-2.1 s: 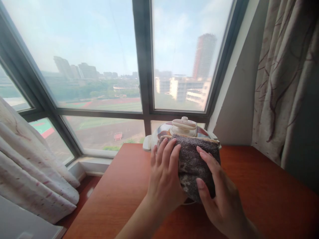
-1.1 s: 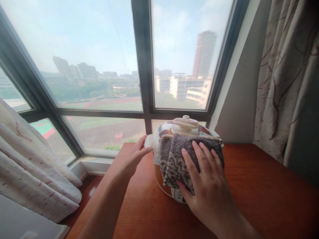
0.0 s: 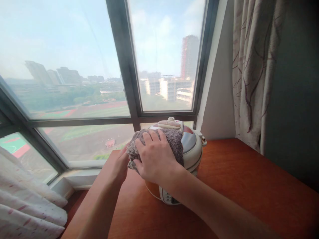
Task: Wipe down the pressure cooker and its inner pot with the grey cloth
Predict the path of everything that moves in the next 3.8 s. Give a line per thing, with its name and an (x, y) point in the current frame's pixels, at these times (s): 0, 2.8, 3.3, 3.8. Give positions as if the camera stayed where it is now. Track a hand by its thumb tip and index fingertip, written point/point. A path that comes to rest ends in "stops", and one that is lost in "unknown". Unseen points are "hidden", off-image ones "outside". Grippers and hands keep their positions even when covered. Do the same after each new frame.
grey patterned cloth: (156, 150) (191, 153) (191, 126) (193, 129)
right hand: (135, 157)/(137, 141) (201, 148)/(197, 141) (192, 120)/(189, 119) (195, 127)/(196, 126)

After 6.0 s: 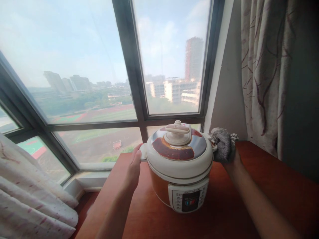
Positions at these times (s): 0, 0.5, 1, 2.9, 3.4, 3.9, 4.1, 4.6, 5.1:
grey patterned cloth: hidden (210, 136) (221, 152) hidden (161, 125) (170, 122) (176, 121) (161, 123) (138, 141)
left hand: (140, 150)/(144, 144) (140, 150)/(144, 144) (140, 150)/(144, 144) (146, 138)/(151, 137) (147, 139)/(151, 137) (148, 139)/(152, 138) (148, 139)/(152, 138) (147, 139)/(150, 138) (126, 138)/(128, 135)

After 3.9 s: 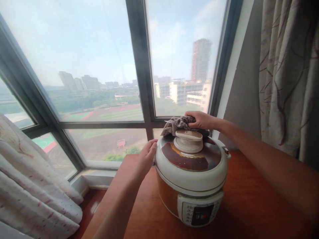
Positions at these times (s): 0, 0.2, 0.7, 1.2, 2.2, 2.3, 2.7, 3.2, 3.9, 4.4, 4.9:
grey patterned cloth: (179, 125) (186, 125) (169, 126) (147, 145) (155, 146) (155, 145) hidden hidden (181, 151) (177, 148) (178, 149)
left hand: (157, 143)/(160, 142) (157, 143)/(160, 142) (155, 143)/(159, 142) (135, 140)/(136, 137) (168, 135)/(169, 133) (166, 136)/(166, 134) unknown
right hand: (188, 126)/(188, 122) (195, 126)/(193, 122) (170, 124)/(169, 125) (151, 142)/(150, 142) (194, 138)/(189, 136) (193, 138)/(189, 135) (193, 137)/(190, 137) (196, 137)/(189, 131) stops

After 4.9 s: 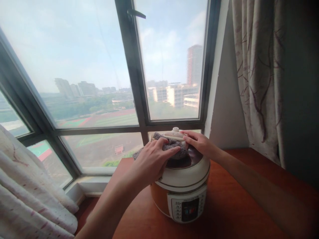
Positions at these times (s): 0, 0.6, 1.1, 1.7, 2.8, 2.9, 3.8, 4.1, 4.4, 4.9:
grey patterned cloth: (164, 149) (144, 158) (155, 168) (178, 143) (180, 139) (183, 144) (150, 175) (143, 187) (128, 194) (143, 165)
left hand: (167, 157)/(180, 149) (153, 142)/(160, 138) (165, 153)/(176, 149) (185, 146)/(187, 129) (196, 140)/(187, 136) (199, 155)/(195, 146) (150, 184)/(148, 163) (145, 190)/(143, 180) (117, 190)/(124, 181) (147, 163)/(144, 151)
right hand: (183, 138)/(178, 134) (183, 137)/(178, 134) (183, 137)/(178, 134) (198, 127)/(193, 127) (208, 126)/(202, 126) (210, 127)/(202, 126) (195, 168)/(189, 154) (194, 170)/(188, 157) stops

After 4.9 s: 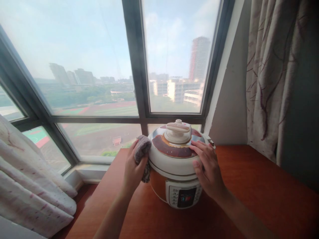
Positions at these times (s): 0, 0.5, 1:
grey patterned cloth: (143, 155) (144, 145) (142, 161)
left hand: (147, 153)/(145, 142) (147, 139)/(147, 141) (142, 162)/(141, 150)

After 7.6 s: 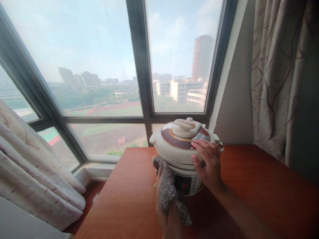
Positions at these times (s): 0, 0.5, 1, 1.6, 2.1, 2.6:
grey patterned cloth: (168, 189) (179, 189) (187, 190) (190, 166) (183, 168) (180, 165)
left hand: (175, 196)/(173, 176) (197, 212)/(203, 194) (198, 227)/(201, 201) unknown
right hand: (194, 156)/(191, 145) (203, 166)/(199, 155) (207, 191)/(202, 178) (199, 145)/(192, 139) (181, 140)/(180, 136) (168, 162)/(176, 138)

